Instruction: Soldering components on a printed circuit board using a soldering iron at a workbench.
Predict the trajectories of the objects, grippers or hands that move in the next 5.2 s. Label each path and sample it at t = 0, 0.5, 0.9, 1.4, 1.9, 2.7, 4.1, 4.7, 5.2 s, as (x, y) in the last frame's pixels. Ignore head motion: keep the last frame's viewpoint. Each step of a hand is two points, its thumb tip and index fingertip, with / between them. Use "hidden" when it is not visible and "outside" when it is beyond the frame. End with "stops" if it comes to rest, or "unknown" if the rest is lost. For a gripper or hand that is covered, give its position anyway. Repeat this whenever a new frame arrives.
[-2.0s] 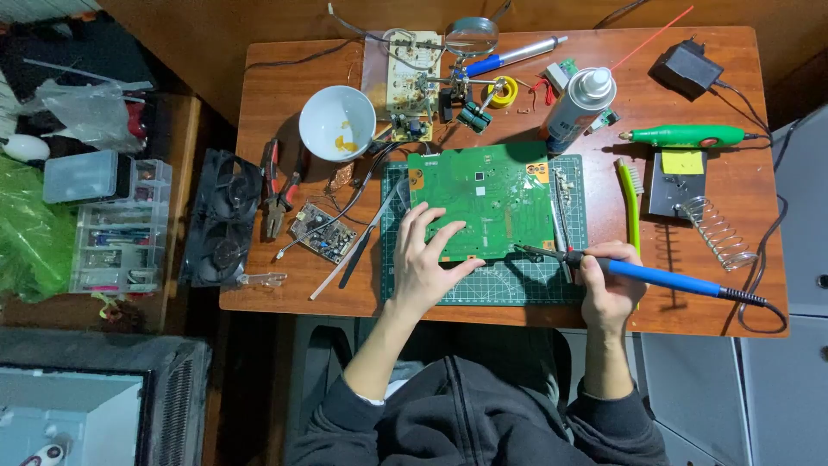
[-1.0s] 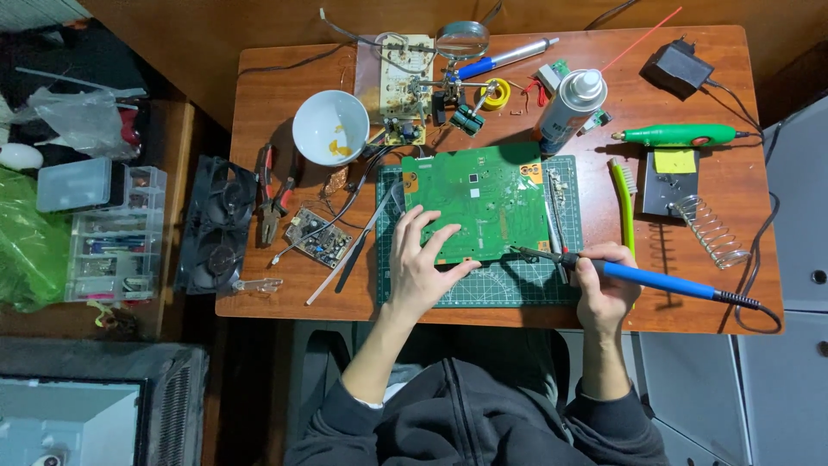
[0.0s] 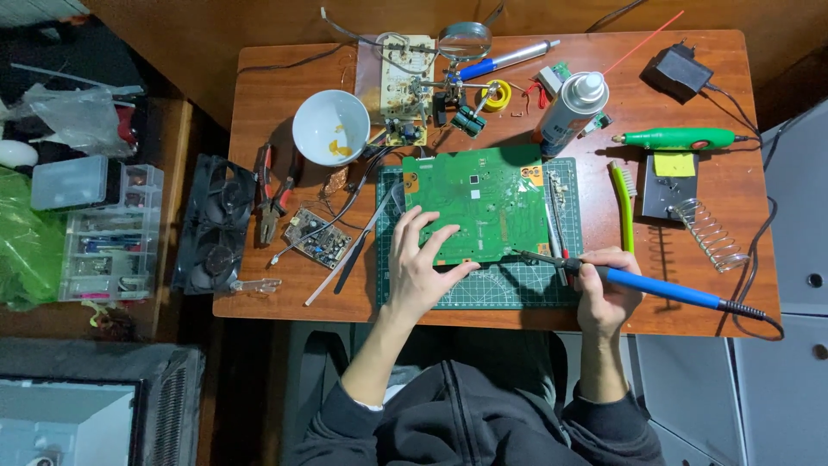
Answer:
blue soldering iron: (634, 281) (627, 279) (618, 266) (590, 254) (581, 252) (582, 255) (582, 256) (579, 264) (577, 271)
left hand: (476, 262)/(455, 229) (475, 263)/(451, 224) (464, 266)/(437, 223) (466, 263)/(437, 218) (466, 261)/(441, 227) stops
right hand: (583, 262)/(586, 259) (573, 259)/(578, 259) (563, 247)/(567, 244) (536, 231)/(540, 234) (526, 230)/(531, 230) (527, 234)/(530, 233) (525, 235)/(529, 234) (522, 243)/(532, 234) (522, 252)/(531, 248)

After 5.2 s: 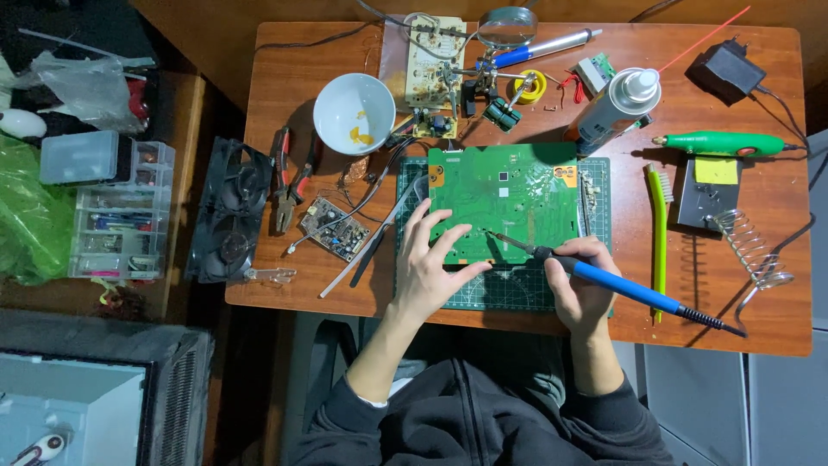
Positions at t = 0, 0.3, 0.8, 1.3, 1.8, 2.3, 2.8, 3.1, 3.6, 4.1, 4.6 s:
left hand: (490, 263)/(468, 227) (490, 263)/(468, 227) (491, 262)/(468, 227) (491, 262)/(468, 227) (491, 262)/(468, 227) (492, 262)/(468, 226) (490, 263)/(468, 227) (490, 263)/(468, 227) (490, 262)/(468, 227) (491, 262)/(469, 227) (490, 260)/(459, 213)
right hand: (552, 257)/(561, 253) (550, 256)/(560, 253) (554, 259)/(565, 255) (553, 258)/(564, 253) (553, 258)/(562, 254) (555, 257)/(564, 253) (555, 256)/(563, 253) (552, 254)/(561, 250) (557, 251)/(566, 246) (554, 251)/(563, 246) (568, 246)/(576, 243)

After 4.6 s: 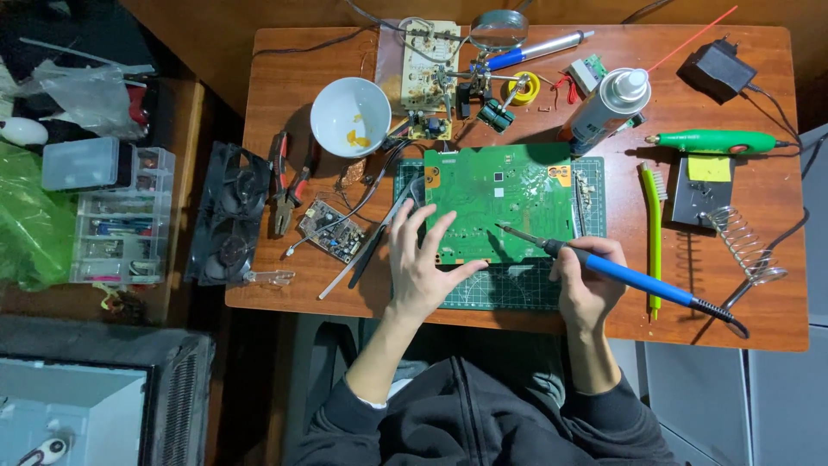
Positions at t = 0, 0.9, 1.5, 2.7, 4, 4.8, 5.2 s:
blue soldering iron: (618, 272) (628, 273) (631, 275) (597, 272) (609, 273) stops
left hand: (486, 260)/(454, 214) (486, 260)/(467, 236) (485, 264)/(464, 221) (484, 263)/(455, 237) (480, 259)/(464, 238) (481, 261)/(462, 222) (473, 250)/(447, 209)
right hand: (563, 245)/(570, 242) (577, 245)/(583, 245) (575, 245)/(581, 245) (538, 247)/(543, 246) (555, 249)/(563, 250) stops

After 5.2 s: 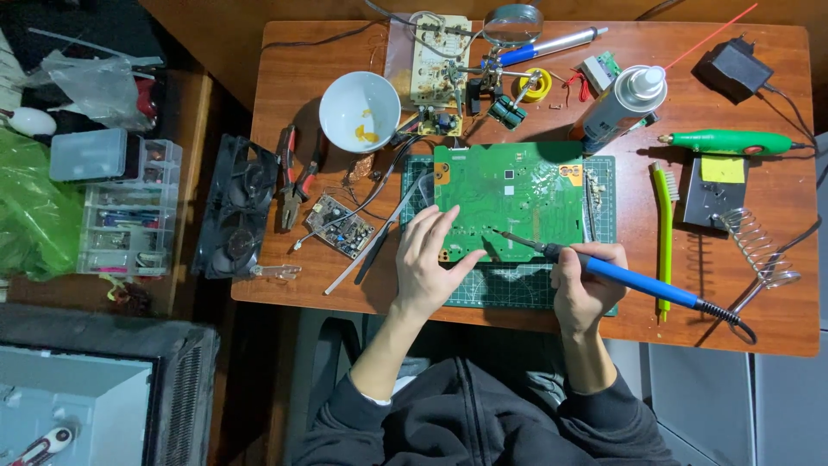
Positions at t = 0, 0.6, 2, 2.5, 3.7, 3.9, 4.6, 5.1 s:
blue soldering iron: (621, 274) (587, 271) (576, 277) stops
right hand: (565, 248)/(572, 248) (528, 241)/(534, 240) (517, 248)/(528, 247) (514, 251)/(528, 250) stops

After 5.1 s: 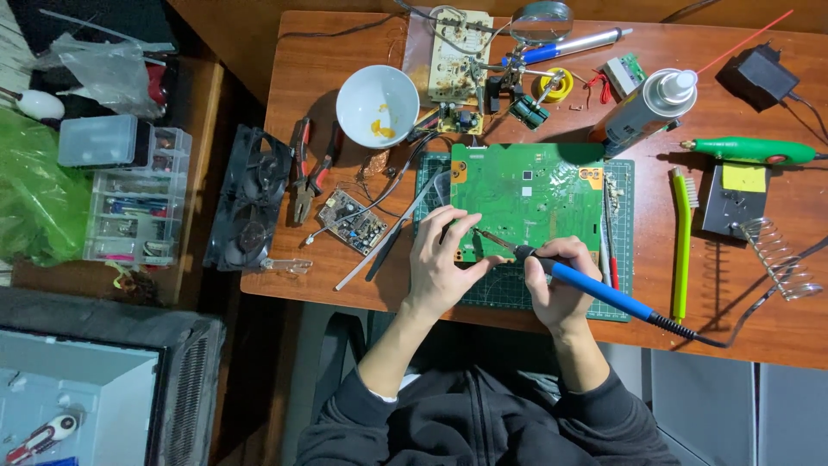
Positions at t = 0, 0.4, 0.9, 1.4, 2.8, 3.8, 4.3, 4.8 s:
blue soldering iron: (590, 285) (599, 288) (591, 285) (616, 285) (644, 292) (638, 293) (612, 283) (603, 291)
left hand: (501, 253)/(478, 213) (498, 254)/(477, 214) (499, 254)/(478, 215) (496, 253)/(478, 214) (483, 237)/(464, 206) (461, 224)/(459, 206) (447, 224)/(450, 204) (448, 227)/(452, 208)
right hand: (530, 255)/(542, 255) (538, 254)/(549, 256) (532, 255)/(544, 255) (563, 250)/(573, 252) (600, 257)/(606, 261) (594, 260)/(599, 261) (554, 260)/(563, 253) (543, 261)/(552, 256)

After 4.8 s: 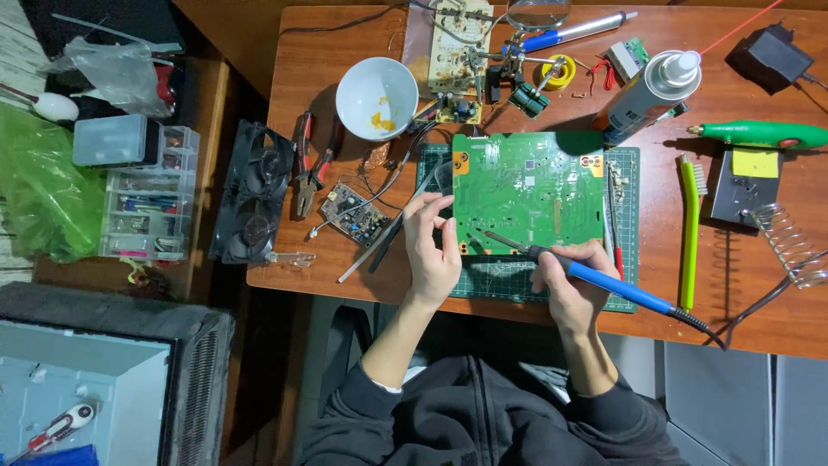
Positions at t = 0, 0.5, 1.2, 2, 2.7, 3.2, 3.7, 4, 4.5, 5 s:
blue soldering iron: (604, 281) (586, 284) (586, 284) (586, 287) (587, 287) (581, 288) (579, 289) (580, 289) (578, 290) (601, 290)
right hand: (543, 251)/(552, 247) (525, 256)/(532, 248) (525, 257)/(530, 249) (528, 258)/(533, 251) (528, 259)/(536, 251) (521, 257)/(531, 249) (524, 261)/(533, 253) (524, 262)/(533, 255) (523, 261)/(535, 256) (549, 250)/(555, 249)

